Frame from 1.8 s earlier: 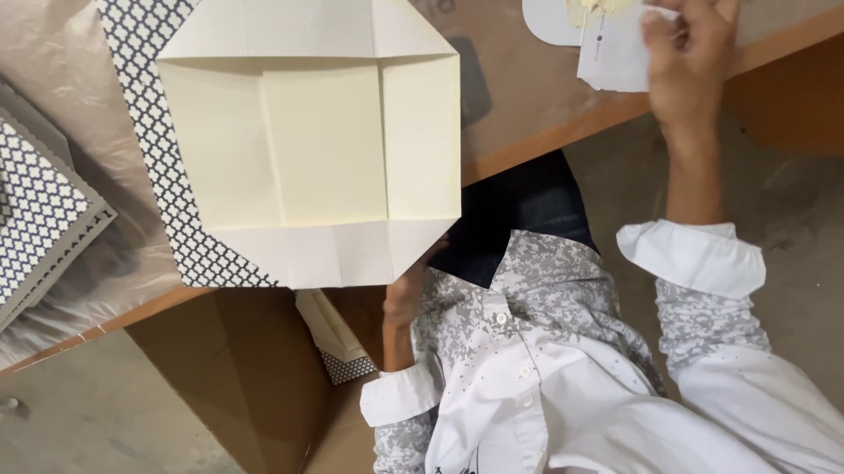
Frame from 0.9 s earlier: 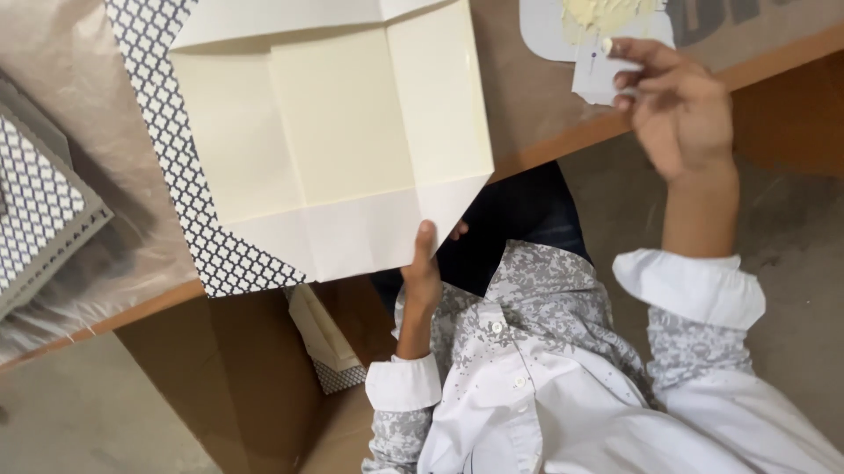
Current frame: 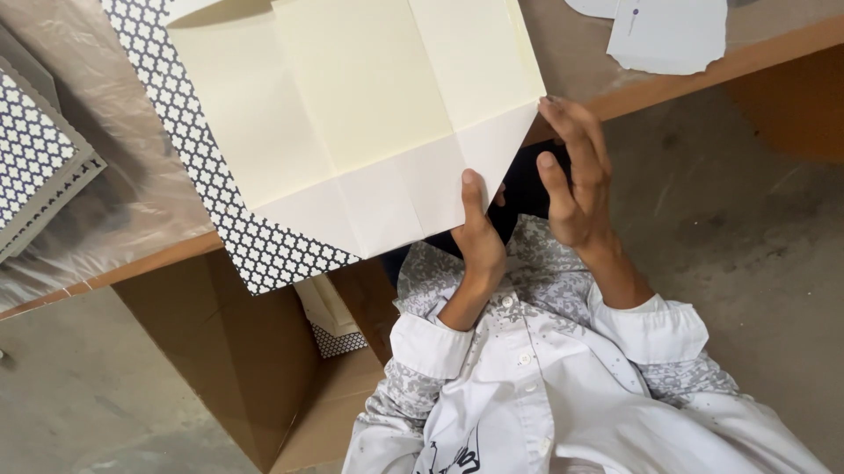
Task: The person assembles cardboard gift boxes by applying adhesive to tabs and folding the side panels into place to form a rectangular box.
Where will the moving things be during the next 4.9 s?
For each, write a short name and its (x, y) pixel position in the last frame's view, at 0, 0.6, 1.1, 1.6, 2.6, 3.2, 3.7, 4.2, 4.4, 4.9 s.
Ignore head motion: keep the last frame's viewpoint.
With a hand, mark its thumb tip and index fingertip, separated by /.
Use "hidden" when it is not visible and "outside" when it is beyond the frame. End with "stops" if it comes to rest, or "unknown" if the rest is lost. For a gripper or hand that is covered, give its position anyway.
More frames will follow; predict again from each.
cream cardboard gift box with navy patterned cover: (353, 82) (345, 85) (344, 85) (346, 86) (346, 89) (341, 90) (347, 86) (344, 86) (327, 68) (326, 81)
left hand: (467, 174)/(491, 177) (438, 192)/(483, 164) (417, 202)/(456, 159) (419, 201)/(452, 155) (417, 200)/(474, 164) (415, 204)/(451, 155) (422, 200)/(456, 156) (428, 196)/(464, 155) (420, 188)/(454, 154) (565, 188)/(580, 173)
right hand: (547, 156)/(546, 103) (513, 206)/(506, 165) (498, 235)/(485, 196) (511, 216)/(502, 165) (549, 183)/(546, 99) (514, 226)/(495, 166) (526, 217)/(502, 161) (518, 230)/(495, 179) (613, 198)/(597, 129) (711, 57)/outside

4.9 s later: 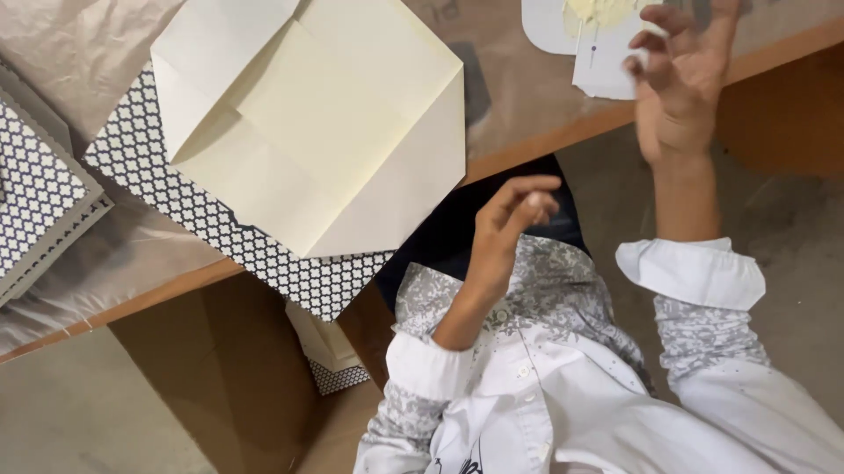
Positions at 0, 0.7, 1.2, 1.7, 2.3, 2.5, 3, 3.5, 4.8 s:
cream cardboard gift box with navy patterned cover: (306, 116) (300, 127) (313, 120) (310, 115) (324, 109) (323, 110) (316, 132) (314, 160) (312, 163)
left hand: (533, 198)/(546, 183) (375, 184)/(340, 166) (393, 174)/(356, 157) (372, 177)/(360, 184) (403, 156)/(396, 162) (401, 164)/(398, 162) (395, 142)/(402, 127) (420, 148)/(424, 147) (405, 145)/(414, 138)
right hand: (649, 73)/(709, 2) (635, 85)/(746, 5) (626, 65)/(678, 8) (613, 77)/(639, 29) (595, 41)/(611, 1) (646, 42)/(620, 19) (531, 155)/(519, 105) (490, 161)/(485, 115) (482, 219)/(463, 218)

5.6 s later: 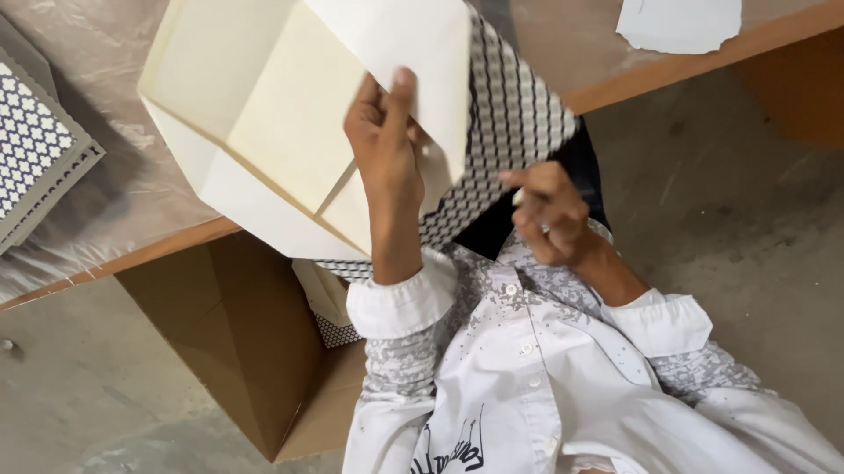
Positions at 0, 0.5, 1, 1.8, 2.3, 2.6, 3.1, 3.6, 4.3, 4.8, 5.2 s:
cream cardboard gift box with navy patterned cover: (323, 112) (299, 122) (312, 123) (314, 92) (324, 92) (322, 92) (318, 95) (317, 97) (310, 107) (320, 99) (319, 100)
left hand: (404, 73)/(417, 77) (465, 195)/(470, 184) (342, 265)/(379, 222) (363, 203)/(388, 167) (389, 203)/(412, 158) (389, 202)/(414, 160) (383, 202)/(411, 153) (375, 203)/(399, 155) (362, 205)/(394, 154) (369, 203)/(397, 152) (378, 196)/(398, 150)
right hand: (523, 210)/(517, 210) outside outside (614, 81)/(576, 53) (489, 41)/outside (480, 35)/outside (484, 61)/(454, 26) (482, 122)/(445, 101) (476, 187)/(437, 177) (475, 122)/(447, 99) (479, 65)/(464, 9)

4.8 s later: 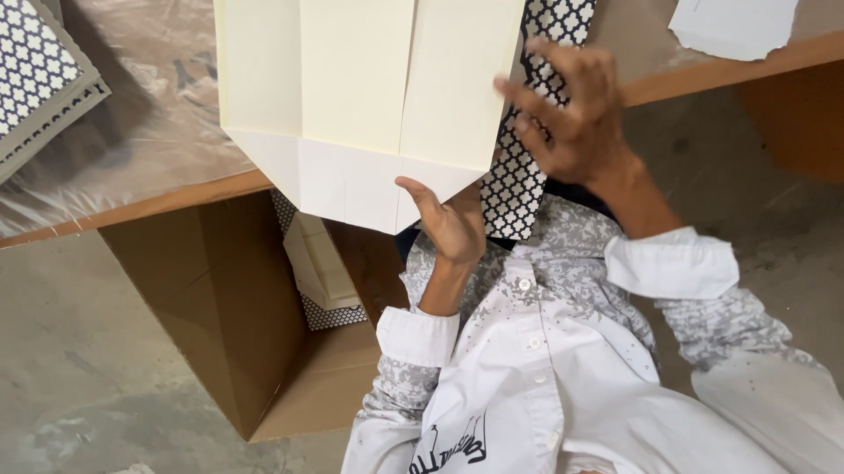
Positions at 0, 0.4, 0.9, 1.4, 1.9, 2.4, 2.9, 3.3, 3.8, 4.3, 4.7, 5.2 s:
cream cardboard gift box with navy patterned cover: (369, 63) (368, 65) (322, 49) outside outside (414, 34) (411, 50) (413, 51) (409, 48) (422, 51) (414, 47) (425, 46)
left hand: (399, 182)/(431, 133) (409, 175)/(432, 131) (400, 173)/(428, 114) (550, 111)/(574, 88) (433, 83)/(408, 63) (465, 107)/(455, 120) (466, 113)/(457, 122) (467, 110)/(461, 124) (459, 104)/(453, 119) (461, 109)/(455, 125) (457, 108)/(451, 122) (468, 111)/(461, 123)
right hand: (521, 108)/(499, 80) (539, 48)/outside (644, 94)/(661, 40) (723, 3)/outside (763, 3)/outside (680, 118)/(672, 79) (576, 90)/(574, 39) (572, 96)/(562, 57) (557, 167)/(533, 161) (587, 72)/(568, 39) (572, 183)/(560, 164) (573, 147)/(638, 40)

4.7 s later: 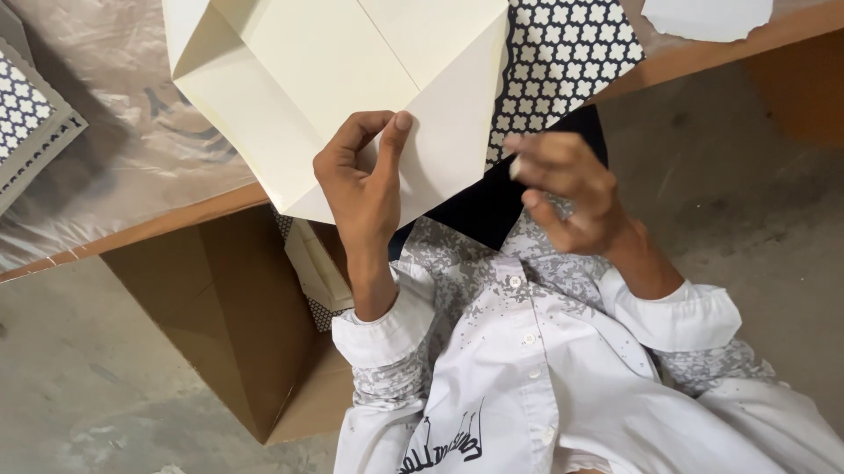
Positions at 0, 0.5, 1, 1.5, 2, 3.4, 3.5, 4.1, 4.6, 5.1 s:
cream cardboard gift box with navy patterned cover: (346, 59) (358, 57) (363, 64) (365, 62) (367, 39) (348, 64) (346, 66) (350, 86) (325, 110) (306, 133)
left hand: (404, 113)/(403, 127) (416, 115)/(414, 126) (421, 114)/(419, 127) (419, 115)/(416, 124) (423, 110)/(417, 122) (405, 89)/(421, 94) (418, 76)/(432, 80) (448, 96)/(450, 96) (424, 115)/(380, 87) (256, 223)/(226, 222)
right hand: (528, 179)/(509, 162) (512, 145)/(567, 36) (524, 151)/(577, 44) (560, 181)/(568, 110) (727, 58)/outside (522, 169)/(618, 74) (522, 160)/(624, 73) (529, 122)/(577, 54) (545, 138)/(576, 78) (489, 76)/(526, 12)

